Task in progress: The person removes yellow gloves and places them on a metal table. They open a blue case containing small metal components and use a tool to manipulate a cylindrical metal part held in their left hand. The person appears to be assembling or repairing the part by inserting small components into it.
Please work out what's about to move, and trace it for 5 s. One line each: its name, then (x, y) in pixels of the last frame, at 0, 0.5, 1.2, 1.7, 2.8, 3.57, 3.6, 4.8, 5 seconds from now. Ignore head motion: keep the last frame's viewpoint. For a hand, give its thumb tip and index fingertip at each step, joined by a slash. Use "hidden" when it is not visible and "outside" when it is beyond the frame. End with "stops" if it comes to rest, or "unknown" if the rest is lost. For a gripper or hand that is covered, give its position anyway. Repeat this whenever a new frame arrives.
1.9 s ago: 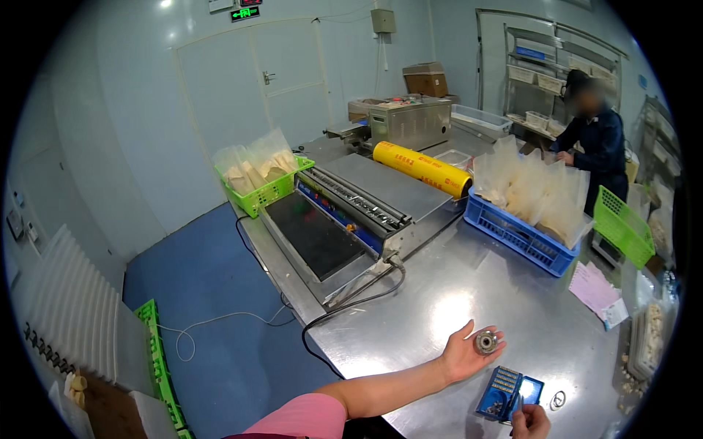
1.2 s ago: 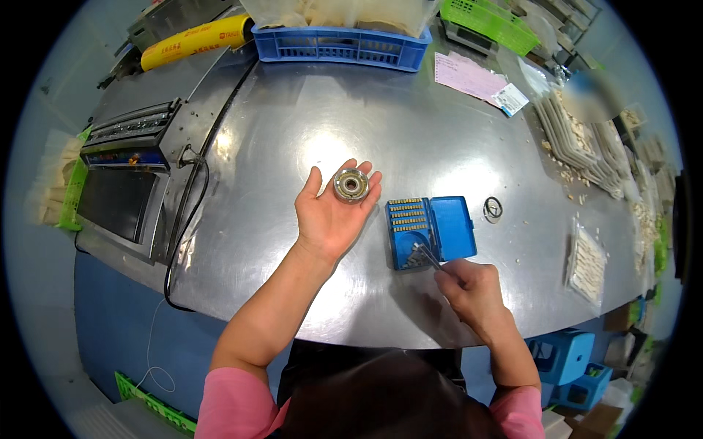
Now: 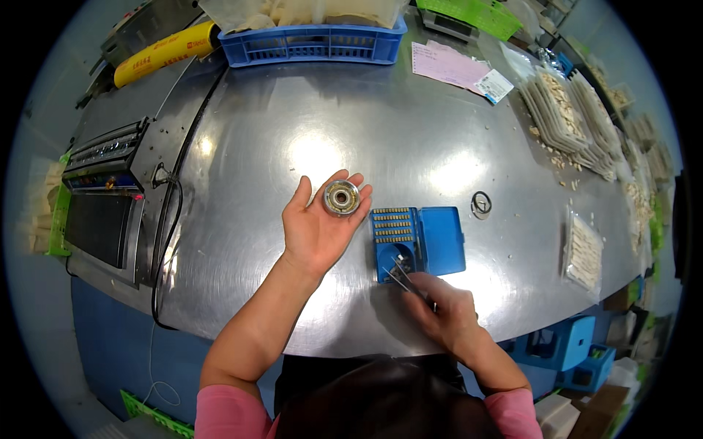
metal tweezers: (411, 286) (405, 292) (408, 288) (428, 247) (421, 236) stops
right hand: (408, 298)/(414, 281) (405, 305)/(411, 287) (407, 304)/(413, 285) (431, 266)/(439, 263) (425, 245)/(434, 261) stops

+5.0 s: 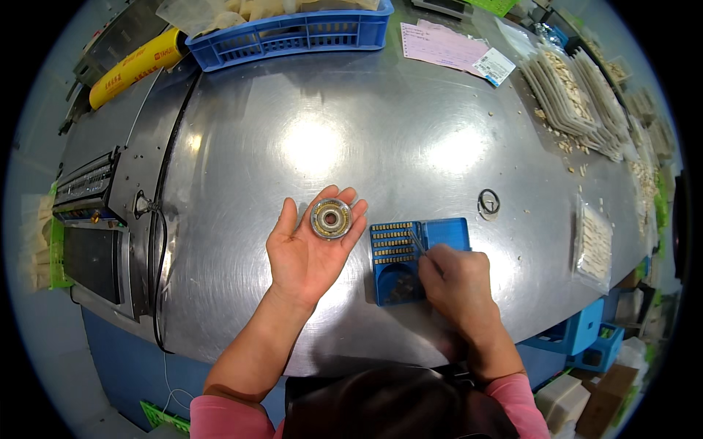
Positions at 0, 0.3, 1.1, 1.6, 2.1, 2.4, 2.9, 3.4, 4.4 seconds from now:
metal tweezers: (422, 248) (427, 241) (451, 253) (457, 180) (428, 179) (443, 172) (440, 196) (417, 215) (466, 227)
tiny brass type piece: hidden (416, 223) (419, 217) (416, 195) (418, 196) (427, 191) hidden hidden hidden
right hand: (427, 255)/(435, 271) (436, 256)/(436, 261) (454, 247)/(448, 257) (464, 197)/(465, 201) (427, 194)/(427, 190) (431, 192)/(431, 192) (426, 217)/(427, 215) (418, 226)/(421, 219) (474, 232)/(461, 247)

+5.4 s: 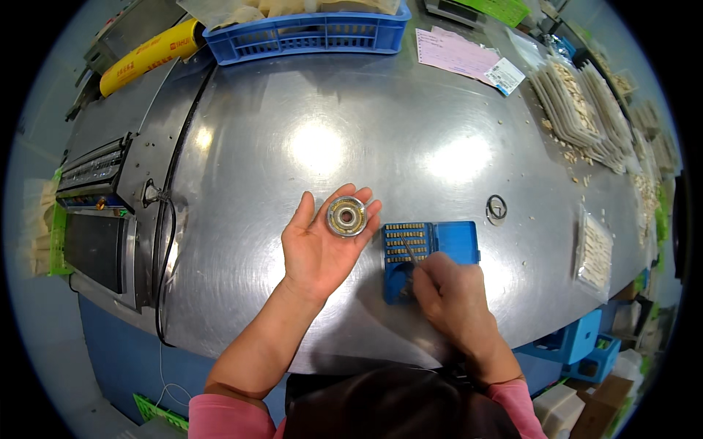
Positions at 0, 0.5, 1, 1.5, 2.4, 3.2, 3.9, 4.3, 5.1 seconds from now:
metal tweezers: (414, 260) (413, 258) (414, 259) (413, 261) (408, 257) (431, 265) (456, 254) (453, 250) (514, 273)
tiny brass type piece: hidden hidden hidden hidden (398, 242) (407, 231) (441, 228) stops
right hand: (421, 271)/(426, 277) (422, 267)/(428, 275) (423, 267)/(429, 276) (421, 270)/(427, 278) (416, 268)/(424, 276) (432, 258)/(428, 267) (454, 262)/(457, 268) (451, 259)/(456, 265) (486, 253)/(488, 240)

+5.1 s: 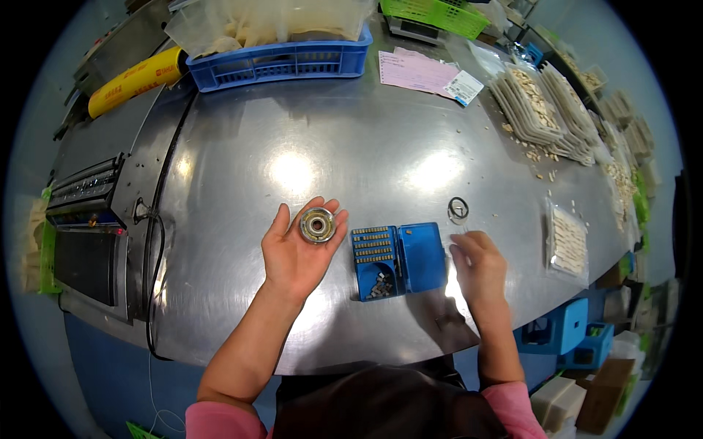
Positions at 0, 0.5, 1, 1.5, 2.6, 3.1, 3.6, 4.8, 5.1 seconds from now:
metal tweezers: (471, 260) (471, 260) (471, 260) (471, 260) (471, 260) (471, 260) (471, 260) (450, 281) (384, 300)
tiny brass type piece: (408, 230) (423, 228) (443, 226) (446, 229) (442, 230) (411, 229) (402, 228) hidden hidden
right hand: (453, 251)/(453, 239) (423, 232)/(424, 228) (459, 222)/(452, 214) (447, 232)/(472, 220) (444, 237)/(444, 228) (417, 235)/(416, 226) (412, 234)/(409, 225) (440, 282)/(447, 273) (392, 309)/(395, 295)

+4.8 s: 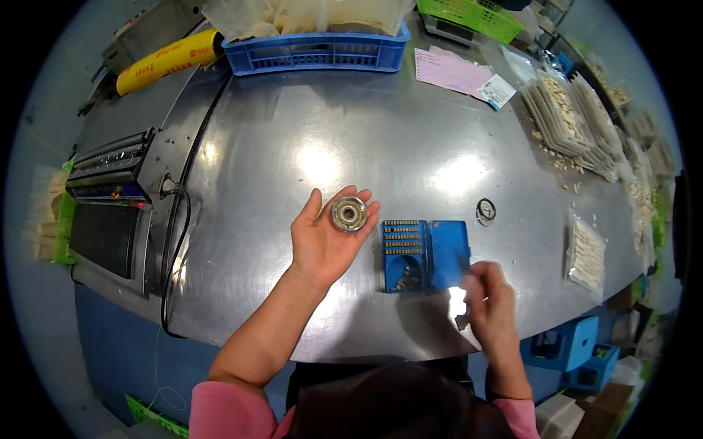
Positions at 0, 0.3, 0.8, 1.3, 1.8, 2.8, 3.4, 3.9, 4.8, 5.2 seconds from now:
metal tweezers: (475, 279) (411, 293) (412, 293) (437, 260) (417, 263) (417, 255) (428, 253) (424, 253) stops
right hand: (464, 280)/(471, 272) (414, 304)/(419, 289) (417, 301)/(421, 291) (430, 274)/(443, 259) (415, 274)/(426, 262) (419, 265)/(427, 262) (435, 263)/(438, 265) (433, 263)/(436, 267) stops

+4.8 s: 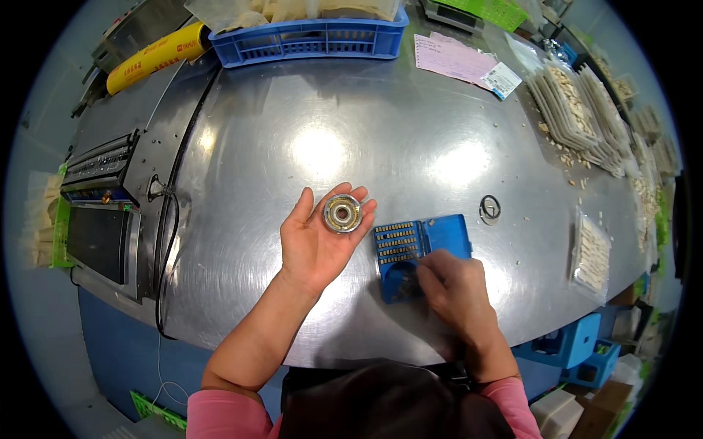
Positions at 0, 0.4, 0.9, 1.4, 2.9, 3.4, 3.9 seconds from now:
metal tweezers: (415, 257) (419, 256) (415, 255) (412, 254) (406, 249) (404, 247) (422, 247)
tiny brass type piece: hidden hidden hidden hidden (390, 234) (389, 234) (402, 222)
right hand: (423, 267)/(425, 267) (428, 266)/(430, 269) (423, 265)/(427, 262) (414, 263)/(421, 256) (412, 254)/(418, 265) (410, 253)/(417, 264) (430, 256)/(429, 259)

